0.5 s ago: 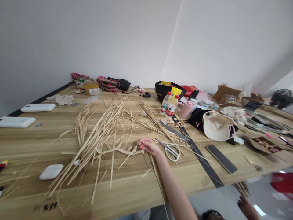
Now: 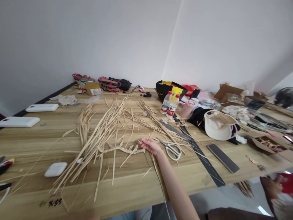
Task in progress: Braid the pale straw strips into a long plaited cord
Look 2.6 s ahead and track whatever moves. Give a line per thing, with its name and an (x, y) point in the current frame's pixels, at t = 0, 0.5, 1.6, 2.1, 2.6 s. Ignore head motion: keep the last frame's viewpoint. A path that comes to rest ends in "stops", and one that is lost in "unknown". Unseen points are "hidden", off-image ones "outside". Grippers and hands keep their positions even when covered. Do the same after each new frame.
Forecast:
braided pale straw cord: (127, 150) (129, 150) (122, 148) stops

